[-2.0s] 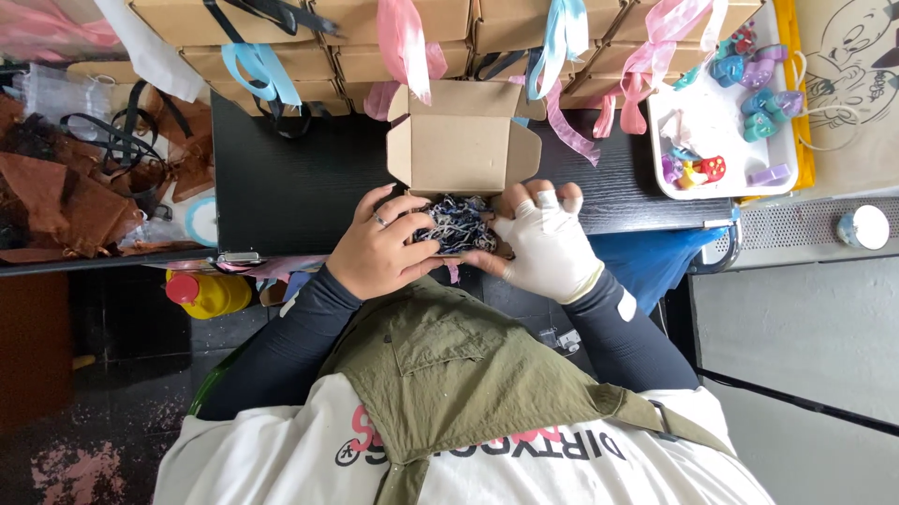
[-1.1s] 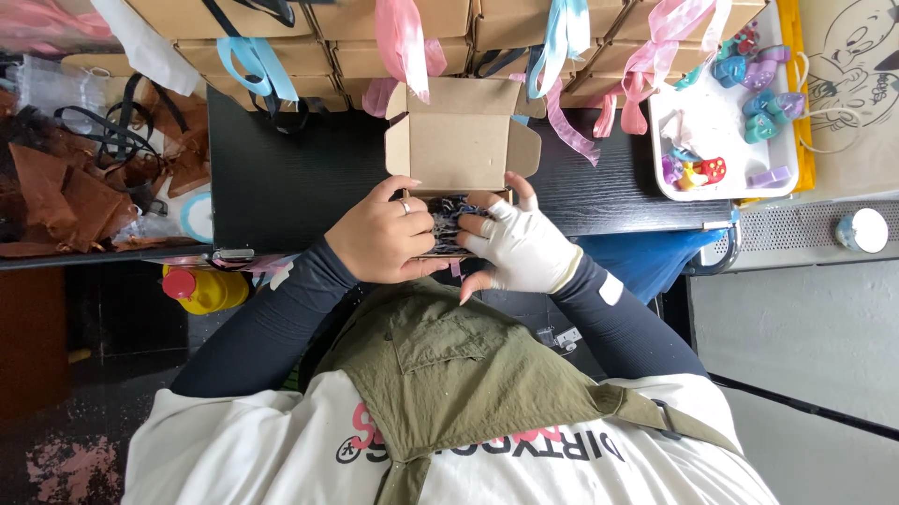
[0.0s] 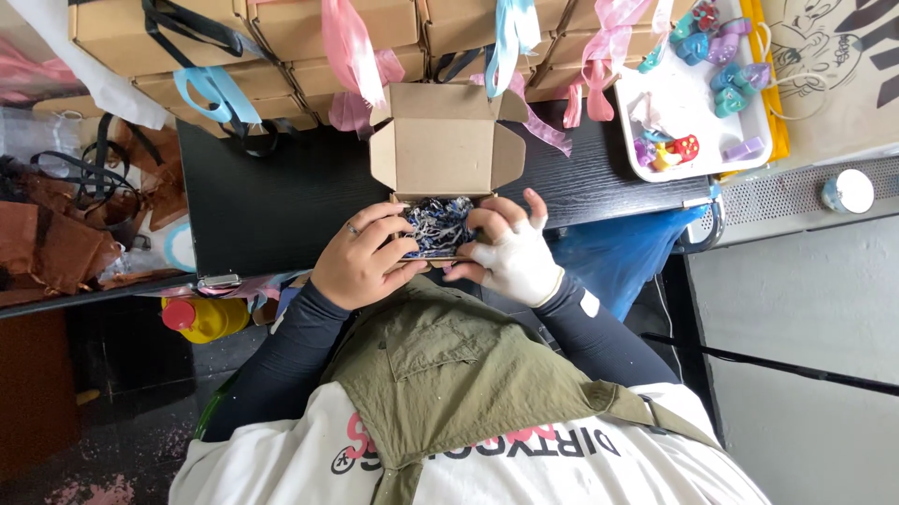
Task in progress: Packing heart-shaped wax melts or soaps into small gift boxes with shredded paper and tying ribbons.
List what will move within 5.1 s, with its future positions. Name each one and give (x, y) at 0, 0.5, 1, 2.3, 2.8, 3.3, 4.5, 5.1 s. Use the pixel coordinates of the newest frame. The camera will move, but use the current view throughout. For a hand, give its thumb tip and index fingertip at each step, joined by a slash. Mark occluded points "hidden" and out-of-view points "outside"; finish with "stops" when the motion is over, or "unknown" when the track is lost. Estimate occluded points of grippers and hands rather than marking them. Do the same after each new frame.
darker blue wax heart: hidden hidden hidden (572, 186) (503, 251) (499, 283) (504, 270) (495, 282)
small white wiping cloth: (652, 112) (661, 120) hidden (591, 224) (573, 250) (525, 268) stops
left hand: (423, 264)/(411, 246) (426, 273)/(408, 230) (424, 267)/(406, 223) (489, 255)/(502, 229) (494, 276)/(497, 235) (476, 282)/(470, 206) (502, 288)/(515, 246) (492, 301)/(506, 265)
right hand: (451, 273)/(463, 252) (639, 119)/(672, 106) (718, 54)/(732, 45) (569, 202)/(569, 191) (553, 271)/(557, 199) (518, 290)/(511, 254) (533, 278)/(494, 218) (522, 293)/(473, 260)

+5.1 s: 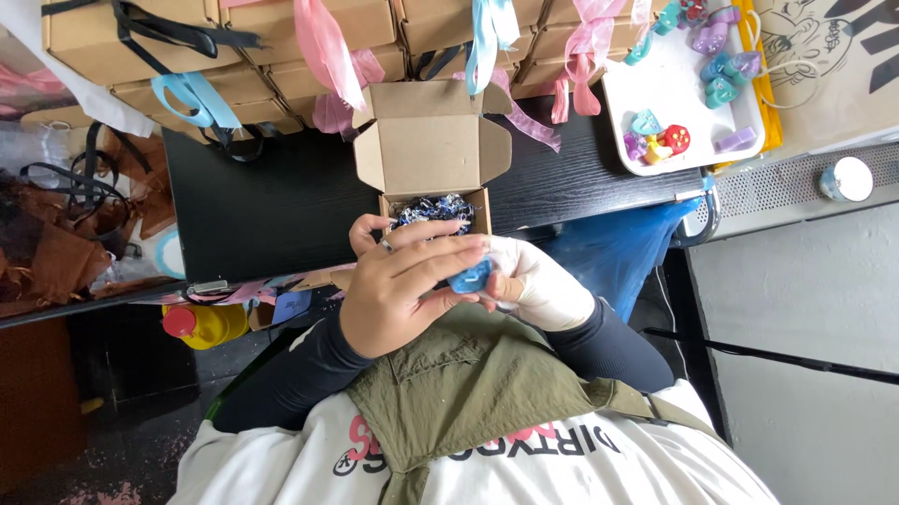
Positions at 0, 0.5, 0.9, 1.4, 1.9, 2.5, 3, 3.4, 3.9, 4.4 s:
darker blue wax heart: (471, 276) (322, 208) stops
light blue wax heart: (645, 123) (645, 123) (663, 107) (686, 86) (487, 238) (457, 264) (443, 277) (424, 256) (477, 278) (430, 261)
small white wiping cloth: (499, 261) hidden hidden hidden (521, 258) (489, 248) (484, 275) (488, 266) (487, 300) (503, 273)
left hand: (469, 296)/(481, 258) (336, 221)/(315, 188) (333, 220)/(314, 193) (346, 212)/(306, 179) (490, 257)/(490, 214) (447, 265)/(441, 190) (450, 278)/(447, 238) (438, 265)/(421, 217) (462, 320)/(481, 256) (454, 294)/(435, 232)
right hand: (498, 286)/(453, 255) (649, 112)/(663, 114) (628, 113)/(658, 110) (694, 103)/(715, 64) (501, 231)/(508, 173) (481, 269)/(469, 228) (480, 275)/(486, 238) (500, 273)/(487, 243) (505, 288)/(439, 228) (506, 297)/(473, 220)

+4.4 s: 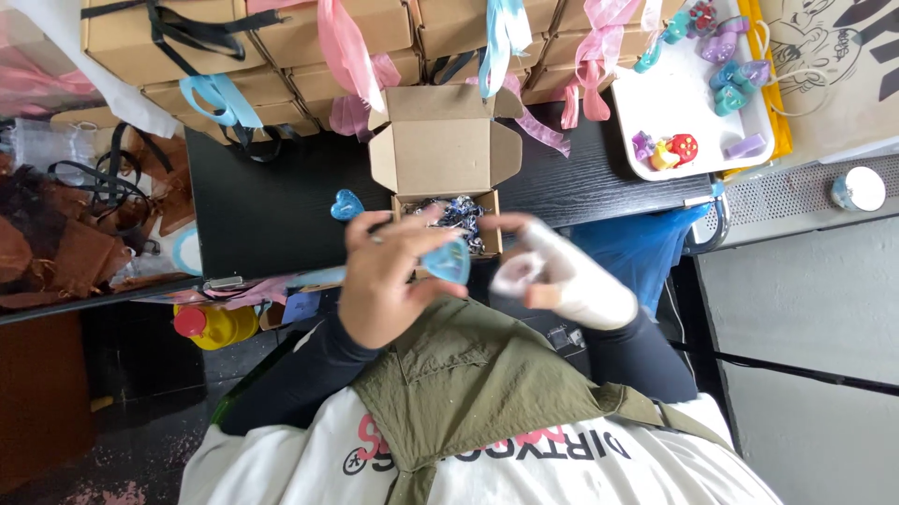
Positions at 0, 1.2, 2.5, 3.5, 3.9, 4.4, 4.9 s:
light blue wax heart: (447, 261) (314, 214) (319, 224) stops
teal wax heart: (648, 56) (648, 56) (672, 116) (476, 260) (472, 279) (472, 290) (485, 288)
small white wiping cloth: (515, 275) (658, 68) hidden (534, 269) (487, 281) (506, 294) (523, 314)
left hand: (468, 294)/(450, 233) (334, 226)/(303, 205) (370, 228)/(346, 197) (459, 274)/(471, 218) (453, 284)/(453, 205) (488, 312)/(472, 232) (478, 311)/(478, 243)
right hand: (519, 299)/(487, 223) (648, 69)/(664, 56) (671, 148)/(669, 105) (516, 264)/(530, 226) (488, 314)/(456, 240) (489, 286)/(480, 268) (490, 313)/(504, 283)

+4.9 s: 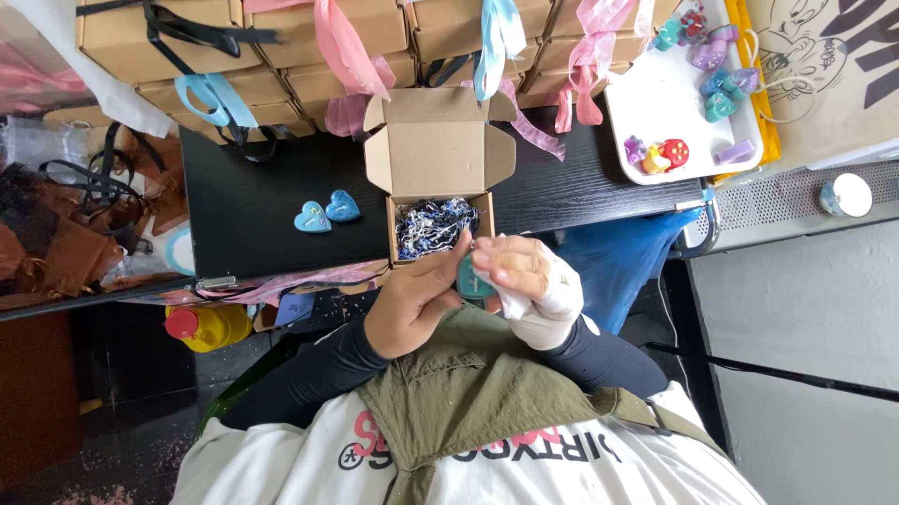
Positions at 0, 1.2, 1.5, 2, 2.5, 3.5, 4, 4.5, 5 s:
teal wax heart: (475, 278) (402, 249) (307, 239) (283, 231) (279, 222) stops
small white wiping cloth: (510, 297) (531, 265) (703, 79) (644, 96) stops
left hand: (468, 303)/(468, 234) (430, 277)/(410, 226) (336, 256)/(300, 215) (307, 241)/(280, 219) (242, 204)/(216, 179) (187, 189)/(178, 188) (92, 164)/(62, 172) (173, 170)/(177, 175) (120, 150)/(100, 186)
right hand: (480, 303)/(493, 272) (555, 245)/(533, 203) (719, 79)/(722, 65) (601, 155)/(604, 132) (547, 161)/(550, 149) (543, 159)/(546, 148) (542, 164)/(544, 152) stops

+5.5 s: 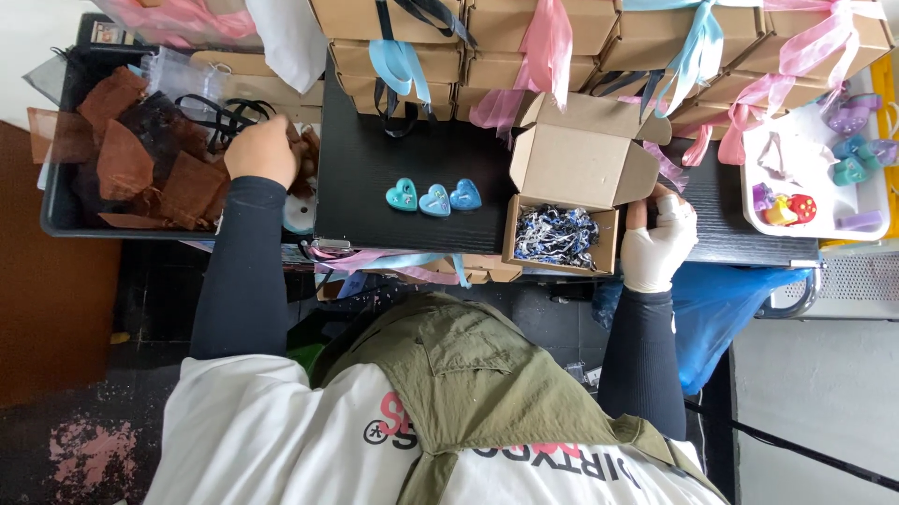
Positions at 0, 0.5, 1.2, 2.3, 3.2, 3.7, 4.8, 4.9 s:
darker blue wax heart: (465, 195) (465, 195) (465, 195) (465, 195) (462, 237) (461, 261) (504, 312) (504, 306)
brown organza pouch: (301, 146) (341, 149) (464, 263) (458, 328) (386, 257) (426, 266) (511, 296) (513, 293)
brown organza pouches: hidden (329, 198) (406, 288) (385, 346) (380, 313) (415, 315) (460, 330) (468, 330)
left hand: (283, 139)/(281, 133) (320, 140)/(291, 157) (414, 244)/(404, 241) (427, 300)/(471, 247) (395, 278)/(392, 237) (427, 281)/(429, 243) (490, 276)/(497, 274) (504, 269)/(504, 271)
right hand: (639, 196)/(645, 186) (678, 209)/(675, 202) (484, 274)/(510, 259) (504, 328)/(516, 317) (475, 202)/(460, 150) (448, 309)/(448, 241) (534, 300)/(548, 283) (542, 300)/(548, 290)

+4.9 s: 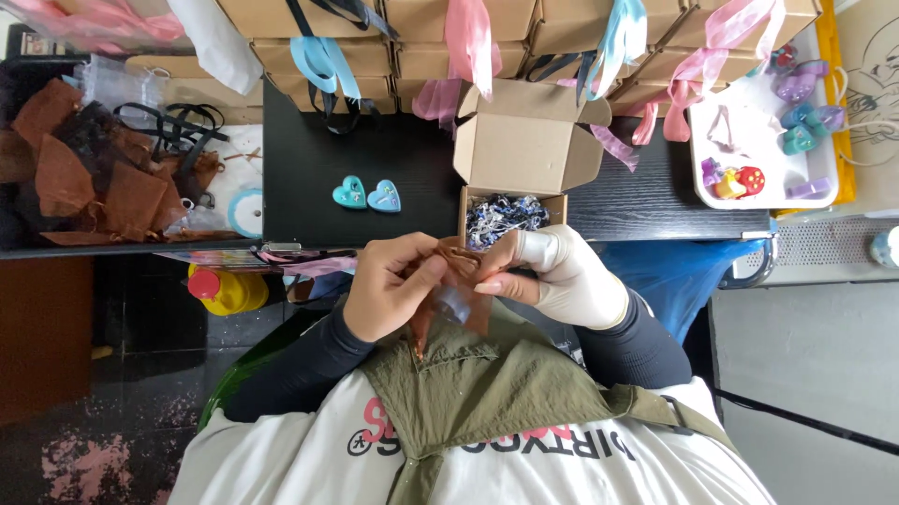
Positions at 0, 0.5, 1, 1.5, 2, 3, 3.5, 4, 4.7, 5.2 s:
darker blue wax heart: (452, 302) (479, 284) (521, 256) (541, 192) (511, 214) (506, 211) (510, 204) (510, 204) (510, 204) hidden
light blue wax heart: (384, 196) (384, 196) (384, 196) (384, 196) (384, 196) (384, 196) (381, 173) (506, 248) (505, 254) (539, 251)
brown organza pouch: (457, 289) (485, 278) (528, 245) (543, 180) (509, 205) (507, 204) (515, 195) stops
brown organza pouches: (420, 330) (440, 305) (466, 317) (461, 283) (430, 265) (442, 292) (444, 300) (446, 310) (459, 235) (468, 239)
left hand: (449, 265)/(453, 266) (423, 213)/(441, 223) (500, 270)/(502, 258) (488, 223)/(488, 203) (436, 190)/(437, 192) (486, 233)/(474, 233) (399, 191)/(374, 162) (506, 280)/(521, 217) (444, 178)/(442, 159) (483, 230)/(485, 233)
right hand: (485, 293)/(491, 283) (557, 313)/(575, 305) (594, 217)/(605, 214) (542, 198)/(558, 157) (511, 205)/(507, 182) (508, 228)/(519, 196) (536, 229)/(548, 221) (517, 262)/(487, 203) (490, 290)/(492, 246) (521, 285)/(534, 232)

